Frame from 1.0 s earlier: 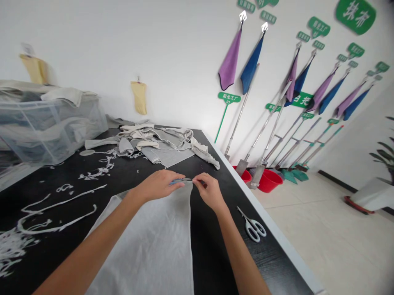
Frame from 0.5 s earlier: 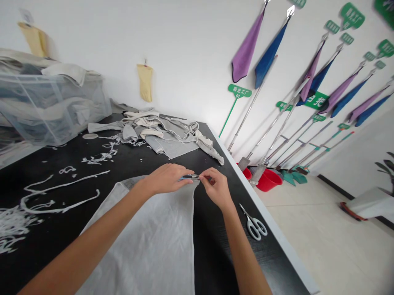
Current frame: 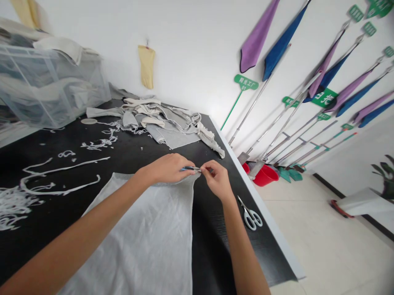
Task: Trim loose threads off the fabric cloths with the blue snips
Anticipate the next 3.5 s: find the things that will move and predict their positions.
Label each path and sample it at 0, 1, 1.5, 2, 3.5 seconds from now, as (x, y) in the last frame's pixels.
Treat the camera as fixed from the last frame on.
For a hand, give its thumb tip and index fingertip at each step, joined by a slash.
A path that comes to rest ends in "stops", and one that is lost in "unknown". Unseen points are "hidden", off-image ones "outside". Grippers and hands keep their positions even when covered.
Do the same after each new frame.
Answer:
blue thread snips: (190, 169) (191, 170) (190, 171) (180, 164) outside
light grey cloth: (145, 238) (138, 241) (137, 242) (137, 242) (128, 251)
left hand: (195, 173)/(196, 169) (197, 173)/(198, 175) (196, 173)/(193, 178) (185, 167)/(186, 168) outside
right hand: (203, 168)/(201, 172) (203, 169)/(202, 173) (204, 169)/(203, 173) (208, 165)/(207, 167) (74, 186)/(68, 164)

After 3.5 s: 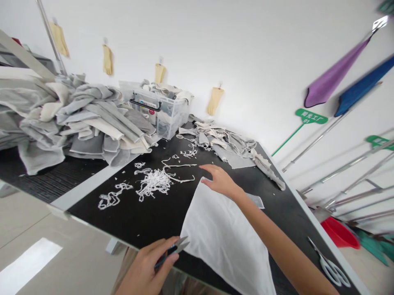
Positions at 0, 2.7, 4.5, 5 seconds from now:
grey cloth with white edging: hidden hidden (240, 142) (263, 133)
right hand: (202, 181)/(199, 166) (255, 201)/(242, 191) (239, 147)/(238, 146) (280, 109)/(278, 111)

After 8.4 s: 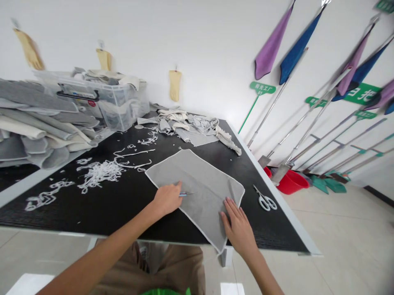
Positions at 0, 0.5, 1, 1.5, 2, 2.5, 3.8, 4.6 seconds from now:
blue thread snips: (185, 194) (189, 183) (182, 182) (154, 239) (158, 255) (156, 265) (162, 257) (176, 259)
grey cloth with white edging: (197, 188) (208, 190) (206, 192) (203, 191) (201, 192) stops
white thread piece: (205, 248) (195, 249) (181, 247) (179, 245) (183, 252) (183, 255) (183, 259) (184, 263)
left hand: (182, 193)/(182, 184) (185, 183)/(193, 179) (179, 182)/(187, 175) (163, 239)/(170, 235) (164, 254)/(172, 249) (166, 264)/(170, 259) (176, 255)/(177, 261) (183, 256)/(175, 276)
right hand: (224, 214)/(224, 202) (227, 227)/(228, 217) (184, 254)/(183, 262) (182, 239)/(180, 253) (182, 251)/(177, 259) (182, 260)/(179, 262) (182, 264)/(178, 271) (182, 268)/(177, 274)

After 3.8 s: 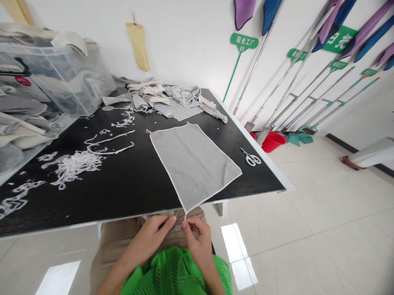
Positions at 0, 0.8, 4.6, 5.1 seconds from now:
blue thread snips: (165, 222) (178, 220) (137, 259) hidden
left hand: (177, 217)/(179, 222) (183, 216)/(179, 232) (137, 255)/(146, 258) unknown
right hand: (184, 222)/(182, 228) (184, 225)/(181, 230) (144, 133)/(136, 135) (202, 197)/(204, 195)

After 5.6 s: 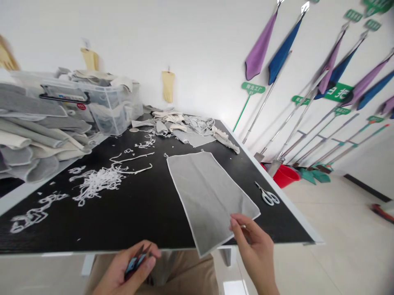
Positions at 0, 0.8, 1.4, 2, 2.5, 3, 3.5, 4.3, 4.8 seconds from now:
blue thread snips: hidden (175, 175) (174, 175) (172, 159) (170, 148) stops
grey cloth with white edging: (209, 197) (212, 202) (212, 192) (210, 189) (208, 185) stops
white thread piece: (166, 155) (166, 153) (170, 148) (175, 145) stops
right hand: (231, 222)/(230, 218) (166, 153)/(171, 151) (169, 149)/(169, 152) (176, 146)/(176, 148) stops

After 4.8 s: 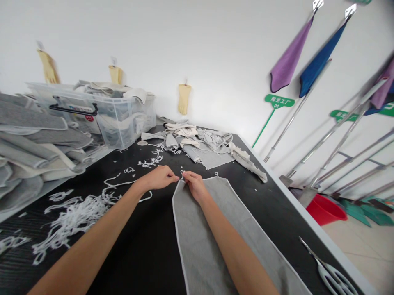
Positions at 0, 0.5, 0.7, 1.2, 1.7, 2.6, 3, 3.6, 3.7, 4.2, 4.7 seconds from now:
blue thread snips: (177, 178) (177, 178) (177, 178) (176, 177) (175, 178) (175, 176) (174, 178) (165, 178) (163, 175) (135, 237) outside
white thread piece: (182, 171) (182, 171) (182, 171) (183, 172) (182, 173) (183, 172) (182, 174) (183, 174) (184, 173) (179, 169) (95, 197)
left hand: (180, 178)/(170, 186) (179, 179)/(172, 187) (179, 179)/(168, 187) (178, 178)/(170, 186) (177, 179)/(171, 185) (176, 178)/(169, 185) (176, 179)/(170, 185) (172, 181)/(167, 184) (170, 179)/(165, 182) (143, 237)/(149, 230) outside/(142, 290)
right hand: (183, 174)/(184, 176) (183, 173)/(183, 175) (183, 173)/(183, 175) (183, 173)/(183, 175) (183, 174)/(183, 175) (183, 174)/(182, 174) (183, 174)/(182, 174) (184, 173)/(184, 174) (185, 172)/(184, 174) (180, 166)/(181, 169) (101, 196)/(93, 201)

